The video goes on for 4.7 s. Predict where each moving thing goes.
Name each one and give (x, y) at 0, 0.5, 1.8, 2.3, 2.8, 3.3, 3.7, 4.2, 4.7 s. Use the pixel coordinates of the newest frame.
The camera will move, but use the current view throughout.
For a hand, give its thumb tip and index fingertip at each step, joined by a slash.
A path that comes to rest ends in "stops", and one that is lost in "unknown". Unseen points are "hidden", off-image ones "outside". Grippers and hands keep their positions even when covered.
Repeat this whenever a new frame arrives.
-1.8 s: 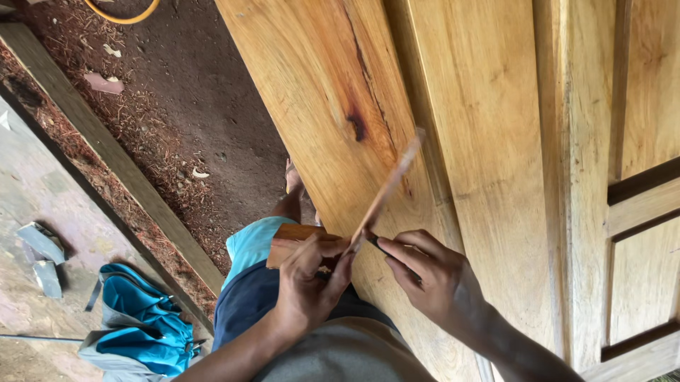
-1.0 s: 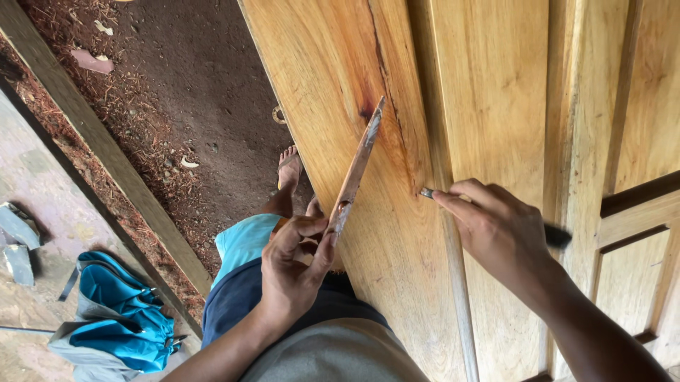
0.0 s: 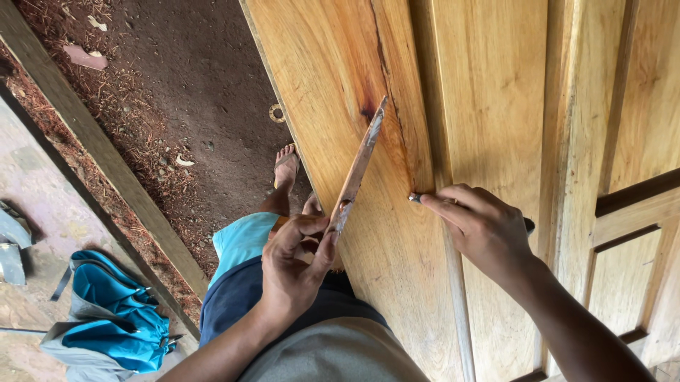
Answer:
pointed wooden stick with filler: (355, 174) (348, 172) (274, 228) (164, 164) outside outside outside outside outside
black-handled chisel: (473, 212) (442, 256) outside (342, 349) (197, 281) (173, 183) (236, 72) outside outside
left hand: (335, 235)/(330, 229) (328, 236)/(323, 229) (260, 293)/(258, 281) (151, 227)/(148, 214) outside outside outside outside outside
right hand: (447, 207)/(426, 197) (418, 229)/(420, 199) outside/(554, 371) (340, 315)/(340, 290) (175, 239)/(193, 212) (145, 138)/(158, 120) (205, 22)/(214, 10) outside outside

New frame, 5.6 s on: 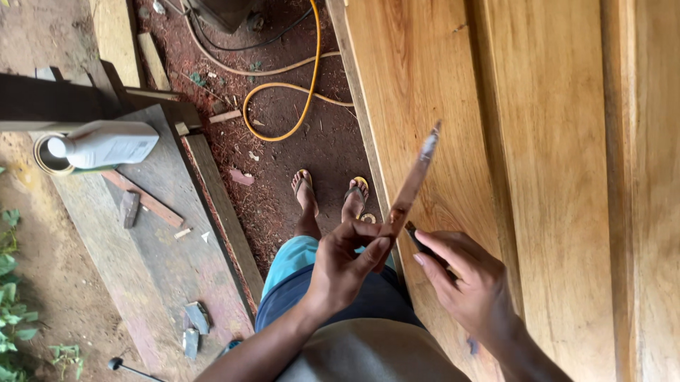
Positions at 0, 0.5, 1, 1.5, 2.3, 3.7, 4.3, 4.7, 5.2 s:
pointed wooden stick with filler: (407, 194) (430, 213) (382, 184) (404, 196) (402, 193) (371, 188) (381, 189) (400, 192) (353, 189)
black-handled chisel: (444, 267) (465, 279) (451, 294) (496, 246) (465, 247) (478, 240) (460, 215) (438, 252) (521, 196)
left hand: (385, 243)/(385, 240) (402, 259)/(403, 260) (362, 239)/(360, 232) (390, 242)/(383, 244) (390, 236)/(385, 239) (361, 233)/(360, 231) (372, 235)/(366, 232) (385, 242)/(380, 236) (352, 235)/(348, 232)
right hand: (419, 258)/(418, 233) (444, 280)/(436, 259) (432, 279)/(423, 258) (473, 241)/(474, 225) (447, 237)/(436, 223) (448, 211)/(445, 188) (439, 211)/(433, 190) (415, 243)/(407, 224) (485, 209)/(470, 203)

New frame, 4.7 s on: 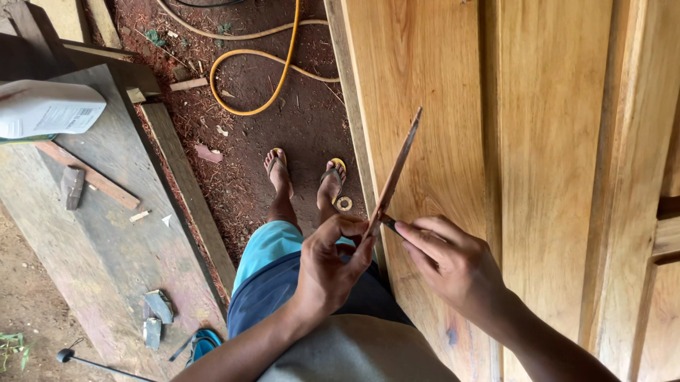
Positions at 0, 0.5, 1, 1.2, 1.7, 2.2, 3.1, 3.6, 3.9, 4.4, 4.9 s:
pointed wooden stick with filler: (390, 185) (337, 179) (339, 179) (343, 178) (353, 176) (394, 196) (363, 183) (363, 182) (369, 182) (381, 188) (407, 199)
black-handled chisel: (430, 253) (514, 194) (502, 201) (507, 204) (480, 272) (463, 262) (506, 214) (517, 227) (483, 275) (485, 284) (445, 270)
left hand: (372, 239)/(366, 233) (335, 230)/(330, 226) (339, 230)/(331, 221) (339, 232)/(332, 221) (345, 233)/(338, 223) (381, 249)/(373, 238) (356, 238)/(350, 236) (355, 238)/(348, 227) (357, 241)/(351, 231) (366, 245)/(362, 235) (386, 257)/(383, 249)
right hand: (405, 242)/(398, 221) (476, 205)/(461, 199) (470, 218)/(449, 220) (473, 219)/(453, 222) (449, 246)/(444, 235) (440, 256)/(431, 238) (472, 227)/(452, 221) (477, 234)/(461, 230) (456, 247)/(449, 226) (456, 259)/(448, 246) (417, 254)/(410, 235)

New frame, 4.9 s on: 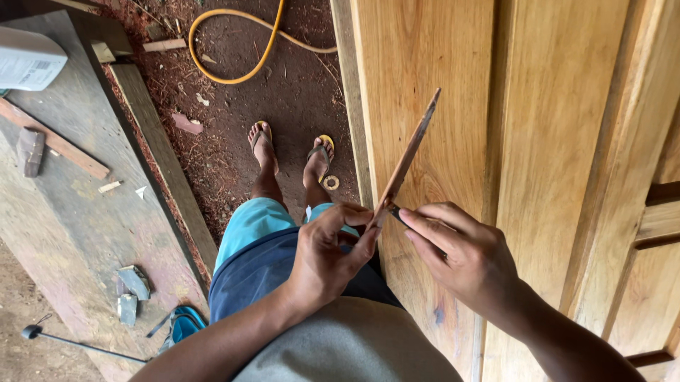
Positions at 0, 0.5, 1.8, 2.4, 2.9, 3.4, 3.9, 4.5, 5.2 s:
pointed wooden stick with filler: (401, 172) (360, 153) (350, 153) (360, 149) (359, 154) (372, 165) (398, 179) (362, 157) (357, 156)
black-handled chisel: (438, 246) (500, 203) (496, 234) (495, 216) (462, 269) (467, 263) (428, 262) (507, 217) (514, 237)
left hand: (376, 232)/(373, 224) (348, 215)/(342, 210) (339, 216)/(332, 208) (344, 215)/(337, 203) (344, 217)/(337, 205) (353, 224)/(348, 215) (371, 239)/(370, 231) (345, 217)/(338, 207) (342, 217)/(334, 206)
right hand: (409, 229)/(403, 209) (463, 212)/(448, 201) (468, 227)/(461, 208) (465, 220)/(447, 215) (438, 236)/(438, 216) (444, 238)/(436, 214) (397, 244)/(394, 223) (473, 221)/(456, 215) (472, 236)/(455, 225)

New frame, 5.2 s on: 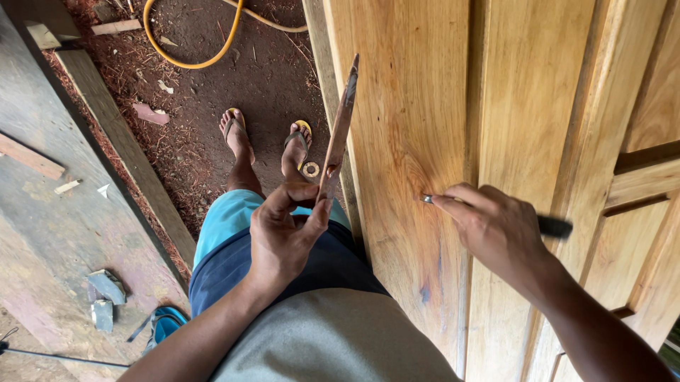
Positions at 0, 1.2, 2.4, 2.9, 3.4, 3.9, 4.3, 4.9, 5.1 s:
pointed wooden stick with filler: (338, 140) (339, 143) (257, 136) (235, 49) outside outside outside outside outside
black-handled chisel: (496, 213) (492, 228) (477, 263) (396, 217) (295, 78) (384, 26) outside outside (473, 8)
left hand: (326, 205)/(317, 193) (327, 208)/(317, 197) (251, 181)/(248, 178) (213, 96)/(213, 96) (208, 11)/outside outside outside outside outside
right hand: (456, 215)/(439, 205) (450, 222)/(440, 215) (468, 236)/(470, 213) (389, 193)/(395, 173) (253, 36)/outside outside outside outside outside

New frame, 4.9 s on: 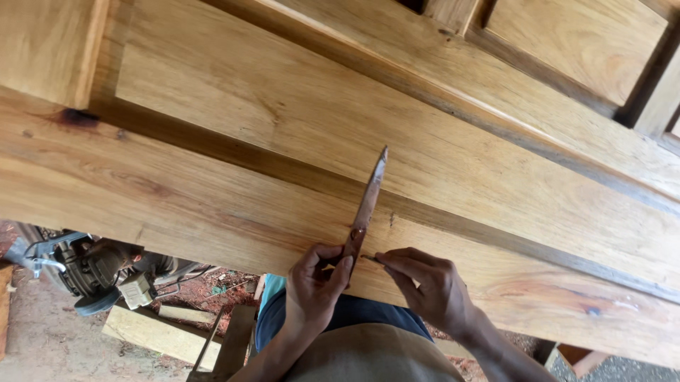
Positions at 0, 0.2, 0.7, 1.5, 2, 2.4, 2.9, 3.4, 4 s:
pointed wooden stick with filler: (363, 214) (348, 204) (337, 198) (335, 201) (330, 203) (329, 207) (321, 206) (306, 215) (296, 229)
black-handled chisel: (409, 276) (448, 253) (439, 248) (413, 282) (460, 234) (458, 221) (459, 224) (444, 267) (465, 249)
left hand: (349, 261)/(344, 257) (335, 250)/(331, 246) (324, 244)/(321, 239) (321, 247)/(316, 243) (317, 251)/(313, 244) (320, 254)/(316, 247) (314, 255)/(310, 248) (306, 266)/(302, 259) (301, 278)/(295, 271)
right hand: (383, 269)/(375, 257) (430, 247)/(420, 233) (415, 237)/(404, 227) (398, 253)/(400, 236) (426, 227)/(416, 224) (423, 225)/(414, 226) (425, 220)/(416, 215) (417, 242)/(409, 226) (439, 233)/(426, 217)

